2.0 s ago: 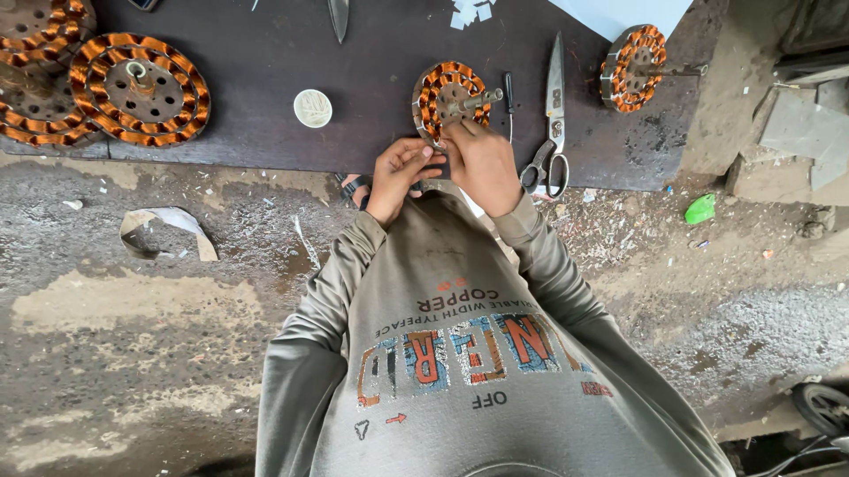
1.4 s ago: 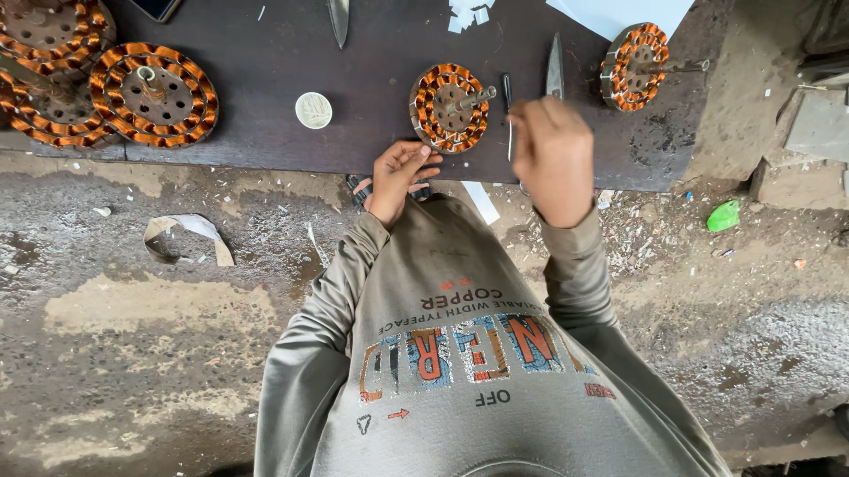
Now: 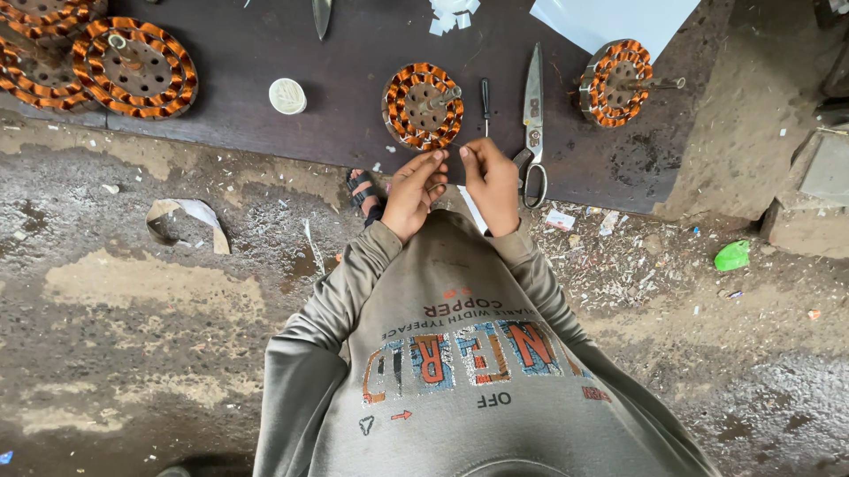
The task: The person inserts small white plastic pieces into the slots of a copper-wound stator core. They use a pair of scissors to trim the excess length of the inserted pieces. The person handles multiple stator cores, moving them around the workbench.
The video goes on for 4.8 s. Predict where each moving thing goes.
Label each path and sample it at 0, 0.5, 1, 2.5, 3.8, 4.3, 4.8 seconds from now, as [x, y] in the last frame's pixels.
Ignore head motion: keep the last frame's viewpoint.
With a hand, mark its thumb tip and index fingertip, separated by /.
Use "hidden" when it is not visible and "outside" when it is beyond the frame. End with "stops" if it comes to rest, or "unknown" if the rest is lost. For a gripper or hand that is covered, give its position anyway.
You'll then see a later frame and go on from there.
left hand: [436, 155]/[446, 153] [432, 155]/[439, 155] [418, 159]/[421, 155] [433, 187]/[432, 180] [417, 177]/[420, 169] [431, 187]/[427, 179] [426, 176]/[426, 171]
right hand: [464, 150]/[468, 153] [458, 160]/[463, 146] [439, 147]/[444, 151] [429, 168]/[425, 174] [428, 188]/[427, 194] [433, 165]/[434, 171] [432, 179]/[434, 180]

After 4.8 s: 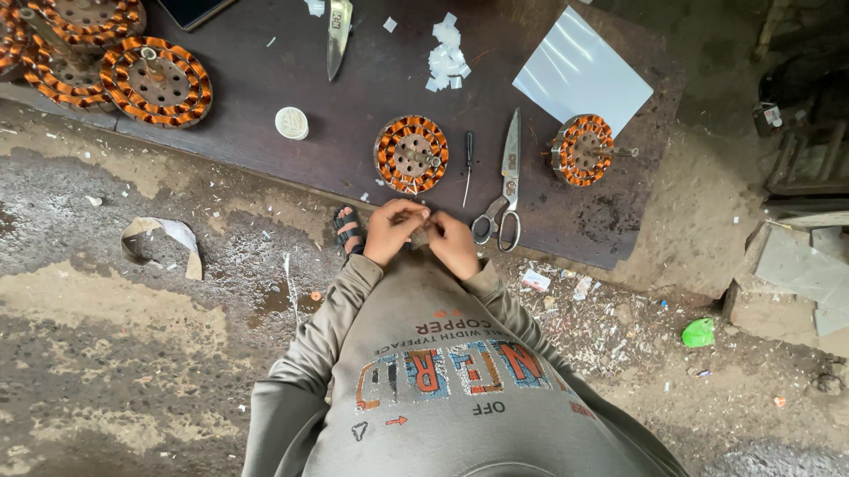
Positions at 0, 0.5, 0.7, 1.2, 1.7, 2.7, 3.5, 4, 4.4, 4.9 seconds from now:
large steel scissors: [509, 189] [509, 189] [509, 189] [509, 189] [509, 189] [509, 189] [509, 189] [509, 189] [513, 190] [516, 209]
left hand: [423, 216]/[423, 211] [413, 211]/[415, 207] [417, 213]/[423, 207] [411, 211]/[406, 203] [421, 218]/[422, 208] [415, 220]/[414, 214] [431, 203]/[430, 203] [439, 194]/[442, 196] [422, 204]/[417, 198] [412, 194]/[412, 185]
right hand: [428, 220]/[429, 221] [438, 209]/[433, 215] [420, 231]/[415, 234] [443, 202]/[441, 211] [426, 203]/[423, 206] [445, 215]/[443, 224] [437, 205]/[431, 209] [438, 226]/[431, 228] [499, 222]/[517, 212] [497, 243]/[518, 241]

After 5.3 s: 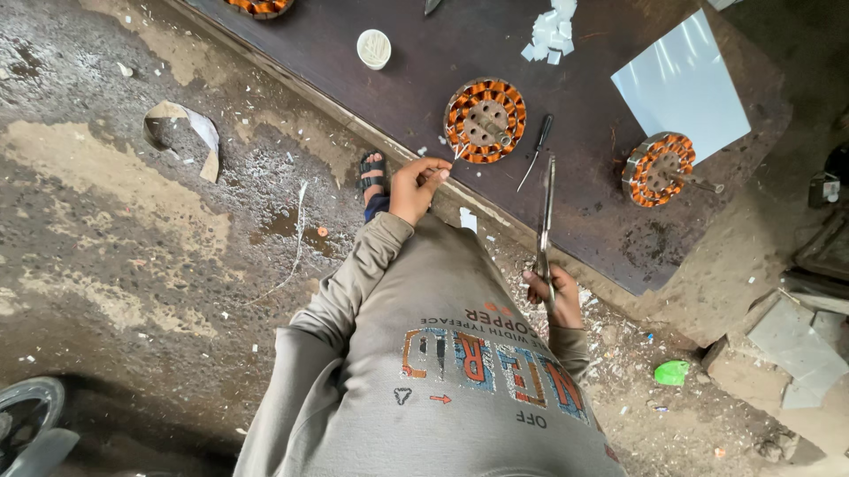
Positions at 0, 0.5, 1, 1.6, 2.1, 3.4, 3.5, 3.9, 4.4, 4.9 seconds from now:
large steel scissors: [544, 245] [496, 250] [549, 220] [595, 190] stops
left hand: [446, 174]/[447, 166] [433, 182]/[436, 175] [367, 205]/[364, 200] [482, 162]/[501, 157] [507, 160]/[513, 161] [503, 154]/[511, 156] [503, 151]/[513, 151] [502, 156]/[509, 160] [501, 153]/[509, 157] [503, 158]/[513, 151]
right hand: [528, 276]/[531, 281] [502, 282]/[507, 281] [527, 234]/[535, 254] [488, 165]/[475, 164] [499, 169]/[496, 173] [497, 167]/[496, 171] [498, 166]/[494, 170] [509, 164]/[504, 165] [514, 163]/[510, 163] [510, 164]/[502, 162]

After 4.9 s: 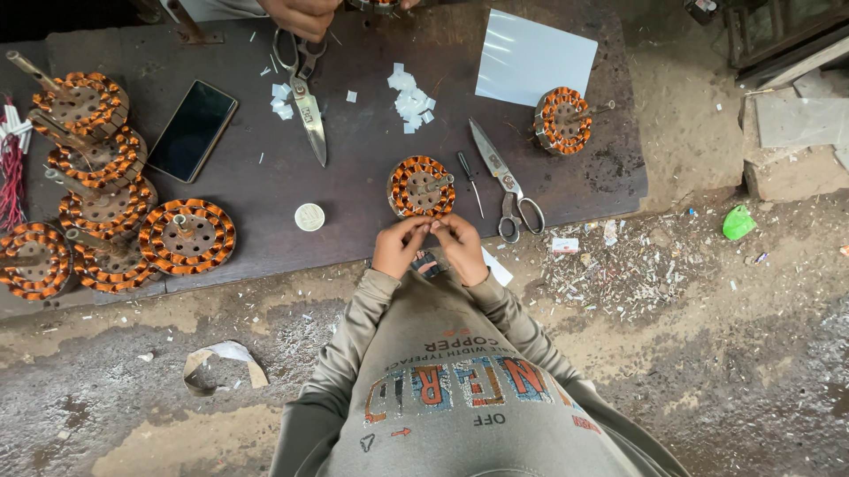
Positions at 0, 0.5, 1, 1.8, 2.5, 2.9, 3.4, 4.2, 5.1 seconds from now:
large steel scissors: [508, 184] [508, 184] [512, 199] [480, 276] [475, 275] [472, 276] [476, 269] [500, 204] [472, 213]
left hand: [425, 228]/[428, 218] [429, 228]/[427, 223] [431, 227]/[430, 222] [433, 221]/[432, 214] [430, 221]/[429, 216] [427, 219]/[427, 214] [428, 218]/[426, 213] [428, 225]/[429, 220] [404, 225]/[406, 218]
right hand: [435, 226]/[430, 229] [475, 222]/[481, 212] [504, 242]/[522, 222] [466, 311]/[495, 306] [464, 310]/[493, 311] [463, 312]/[495, 308] [466, 304]/[497, 303] [480, 237]/[501, 231] [416, 209]/[416, 199]

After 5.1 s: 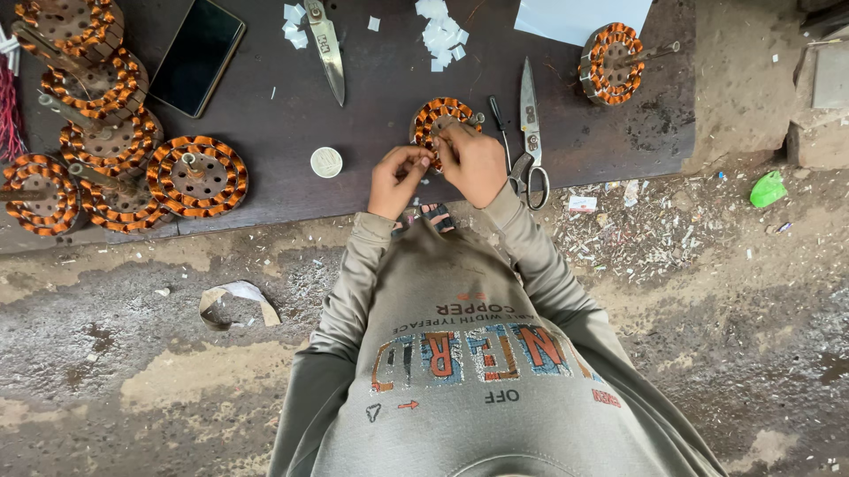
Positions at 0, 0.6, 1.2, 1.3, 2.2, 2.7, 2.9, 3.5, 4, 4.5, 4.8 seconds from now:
left hand: [425, 161]/[428, 153] [419, 151]/[430, 147] [427, 157]/[429, 147] [427, 156]/[429, 148] [421, 161]/[419, 145] [419, 164]/[418, 151] [415, 165]/[421, 157] [407, 165]/[417, 160] [405, 166]/[416, 159] [415, 168]/[416, 159] [416, 165]/[413, 158]
right hand: [441, 142]/[441, 131] [434, 160]/[433, 154] [430, 146]/[435, 143] [432, 139]/[439, 139] [458, 143]/[458, 139] [429, 153]/[431, 146] [425, 146]/[428, 143] [417, 157]/[419, 155] [419, 156]/[425, 157] [422, 151]/[425, 147] [434, 159]/[423, 151]

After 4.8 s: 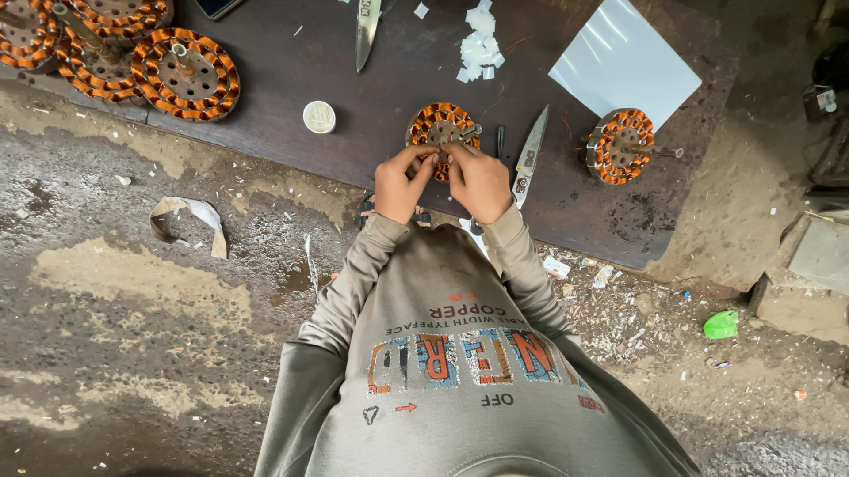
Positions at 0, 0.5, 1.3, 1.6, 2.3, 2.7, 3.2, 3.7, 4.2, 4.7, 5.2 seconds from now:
copper-wound stator core with shaft: [443, 140] [443, 140] [443, 140] [443, 140] [443, 140] [443, 140] [438, 152] [424, 171] [333, 211] outside outside
left hand: [433, 159]/[433, 150] [429, 141]/[421, 137] [422, 129]/[429, 134] [435, 137]/[431, 138] [417, 136]/[420, 129] [410, 142]/[409, 133] [443, 165]/[436, 163] [408, 201]/[395, 178] [265, 269]/[265, 266] [189, 264]/[192, 259] [211, 292]/[235, 290]
right hand: [453, 160]/[445, 148] [443, 170]/[449, 152] [460, 163]/[455, 161] [465, 154]/[455, 134] [452, 142]/[448, 135] [461, 140]/[465, 133] [464, 132]/[481, 115] [453, 136]/[460, 141] [403, 133]/[421, 138] outside outside

